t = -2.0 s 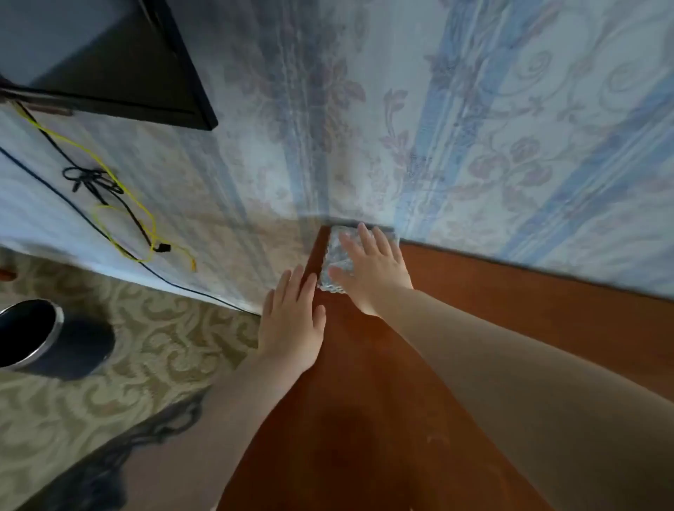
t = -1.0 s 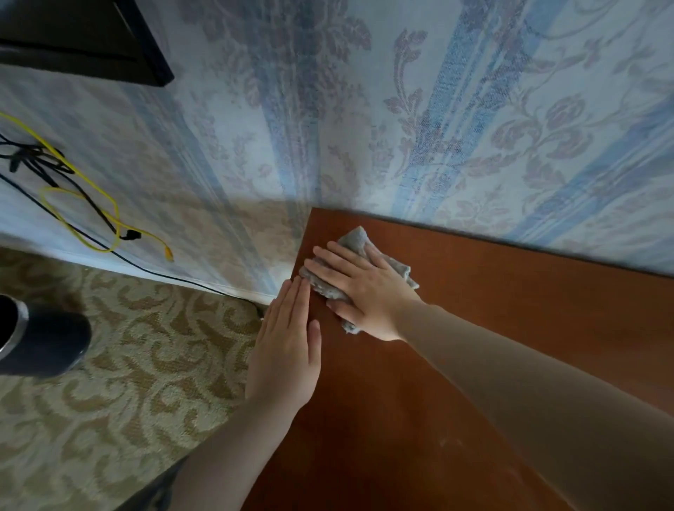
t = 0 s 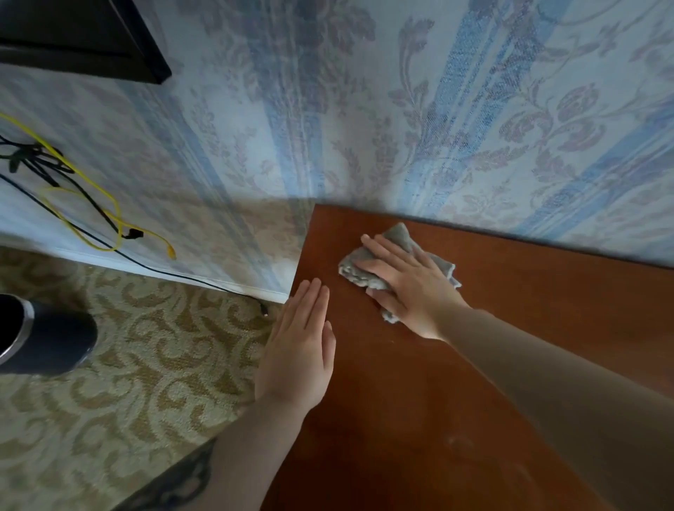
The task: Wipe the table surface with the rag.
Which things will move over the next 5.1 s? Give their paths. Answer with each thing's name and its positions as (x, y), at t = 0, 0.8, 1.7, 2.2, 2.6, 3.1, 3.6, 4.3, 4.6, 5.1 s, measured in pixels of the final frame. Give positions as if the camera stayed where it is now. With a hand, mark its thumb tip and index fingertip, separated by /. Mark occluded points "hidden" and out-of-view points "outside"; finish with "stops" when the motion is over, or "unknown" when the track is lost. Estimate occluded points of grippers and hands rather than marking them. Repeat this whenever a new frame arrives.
gray rag: (397, 270) (337, 252) (409, 292) (385, 306) (407, 307) (415, 299) (384, 311) (352, 381) (359, 361) (319, 417)
left hand: (326, 320)/(322, 288) (316, 312)/(308, 282) (310, 341)/(317, 305) (303, 333)/(307, 302) (299, 335)/(306, 302) (290, 338)/(295, 304) (267, 324)/(289, 300) (295, 368)/(288, 322) (291, 370)/(289, 325) (245, 423)/(272, 383)
right hand: (368, 288)/(352, 256) (301, 262)/(290, 237) (372, 286)/(371, 251) (349, 302)/(355, 260) (370, 297)/(378, 258) (377, 282)/(390, 246) (343, 303)/(354, 263) (334, 415)/(322, 358) (320, 370)/(330, 322) (277, 437)/(279, 382)

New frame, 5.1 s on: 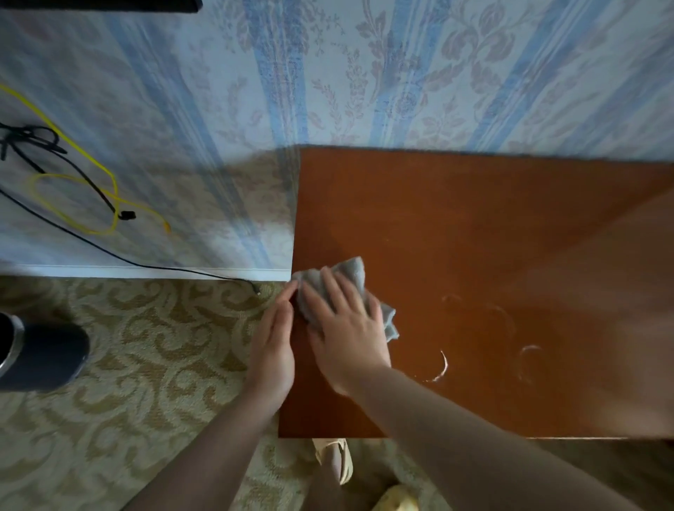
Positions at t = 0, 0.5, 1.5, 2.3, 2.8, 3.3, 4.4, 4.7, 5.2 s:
gray rag: (341, 299) (364, 350) (500, 316) (503, 338) (473, 357) (494, 356) (609, 314) (493, 365) (456, 391)
left hand: (287, 301)/(299, 281) (330, 327)/(310, 291) (369, 297)/(375, 270) (374, 305)/(380, 271) (375, 304)/(380, 273) (359, 315)/(347, 279) (419, 316)/(395, 287) (399, 321)/(394, 292) (421, 327)/(395, 292)
right hand: (311, 320)/(304, 279) (324, 385)/(309, 335) (471, 314)/(470, 283) (499, 360)/(489, 314) (467, 376)/(458, 335) (478, 369)/(475, 332) (581, 310)/(588, 277) (496, 404)/(464, 364) (471, 441)/(430, 405)

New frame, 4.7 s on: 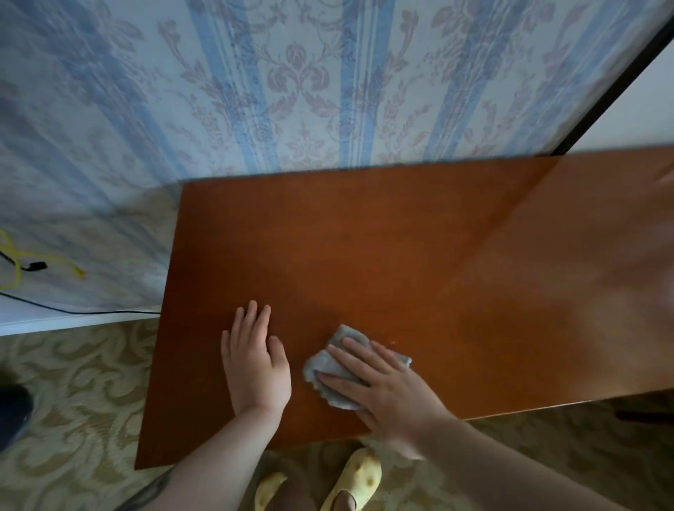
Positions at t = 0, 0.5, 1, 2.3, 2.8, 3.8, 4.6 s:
gray rag: (350, 366) (319, 396) (295, 396) (267, 362) (337, 353) (283, 333) (256, 248)
left hand: (267, 336)/(264, 309) (258, 340)/(254, 309) (237, 342)/(235, 314) (219, 356)/(220, 321) (259, 333)/(253, 304) (227, 302)/(223, 279) (225, 301)/(216, 275)
right hand: (351, 403)/(324, 369) (331, 443)/(292, 413) (306, 444)/(263, 414) (245, 403)/(239, 368) (323, 384)/(315, 345) (279, 370)/(256, 341) (241, 262)/(237, 232)

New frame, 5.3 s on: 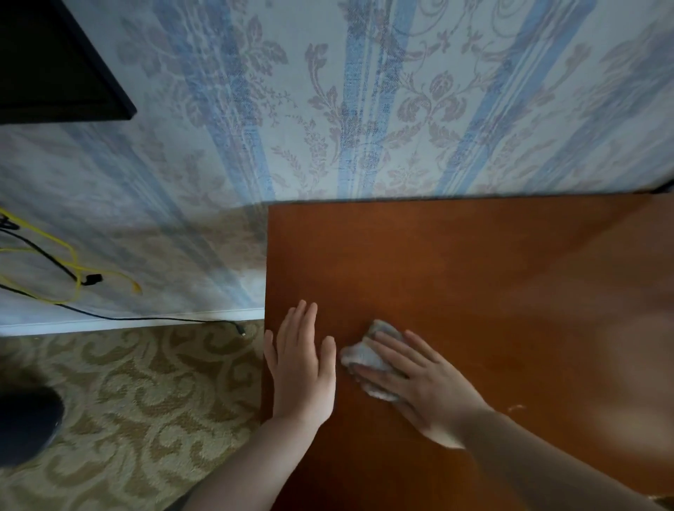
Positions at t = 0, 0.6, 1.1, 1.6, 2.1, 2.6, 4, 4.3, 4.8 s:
gray rag: (377, 359) (402, 248) (410, 219) (418, 220) (413, 210) (293, 218) (449, 265) (461, 320) (526, 354)
left hand: (325, 333)/(313, 300) (335, 281)/(325, 252) (344, 278)/(328, 253) (343, 280)/(328, 258) (349, 285)/(332, 261) (352, 296)/(326, 264) (350, 313)/(352, 287) (388, 340)/(388, 309) (444, 379)/(433, 342)
right hand: (387, 397)/(357, 361) (379, 259)/(383, 229) (386, 229)/(388, 202) (391, 228)/(398, 206) (392, 220)/(395, 197) (282, 235)/(268, 215) (431, 276)/(433, 245) (457, 346)/(446, 308) (524, 384)/(505, 346)

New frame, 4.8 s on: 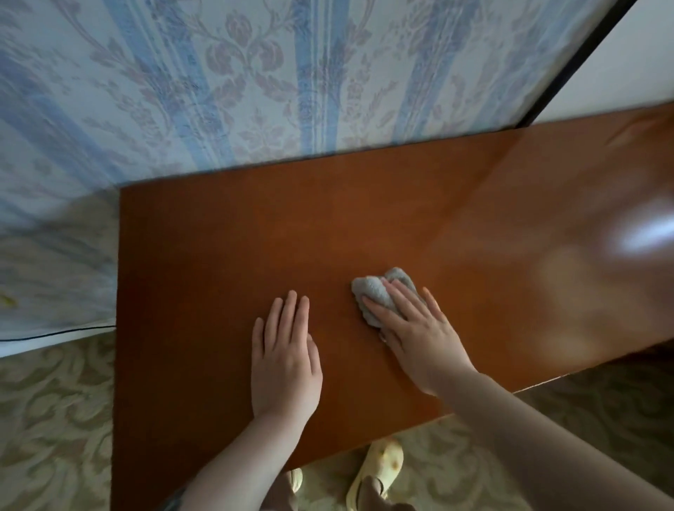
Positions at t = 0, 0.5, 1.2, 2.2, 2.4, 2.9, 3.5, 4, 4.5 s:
gray rag: (384, 297) (415, 321) (390, 328) (386, 316) (396, 385) (416, 373) (438, 305) (426, 306) (420, 329)
left hand: (306, 335)/(302, 302) (308, 352)/(306, 321) (319, 361)/(310, 328) (316, 362)/(309, 330) (316, 362)/(308, 330) (333, 342)/(316, 316) (340, 334)/(322, 305) (338, 335)/(322, 305) (329, 338)/(316, 308)
right hand: (384, 325)/(367, 293) (407, 353)/(398, 329) (361, 342)/(358, 308) (361, 329)/(358, 293) (405, 422)/(374, 391) (422, 409)/(397, 376) (435, 333)/(413, 302) (422, 336)/(402, 301) (429, 365)/(397, 337)

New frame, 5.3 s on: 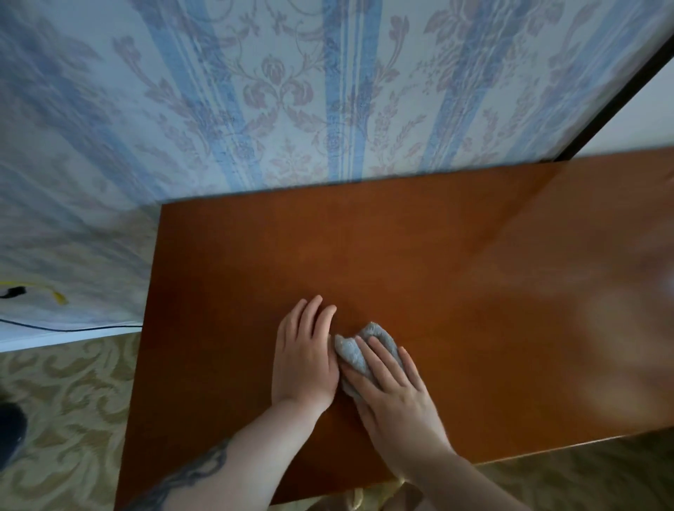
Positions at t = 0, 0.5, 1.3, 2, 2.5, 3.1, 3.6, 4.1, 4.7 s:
gray rag: (368, 358) (354, 334) (388, 279) (347, 332) (292, 309) (270, 311) (342, 315) (389, 334) (441, 284)
left hand: (325, 331)/(328, 308) (319, 329)/(311, 300) (321, 329)/(313, 303) (313, 323)/(314, 300) (239, 325)/(228, 303) (244, 315)/(225, 297) (249, 322)/(232, 298) (324, 316)/(318, 286) (343, 312)/(330, 281)
right hand: (356, 395)/(342, 357) (345, 371)/(329, 334) (373, 297)/(368, 265) (343, 373)/(326, 338) (293, 341)/(274, 308) (294, 334)/(252, 319) (356, 351)/(326, 319) (404, 376)/(374, 335) (428, 299)/(425, 267)

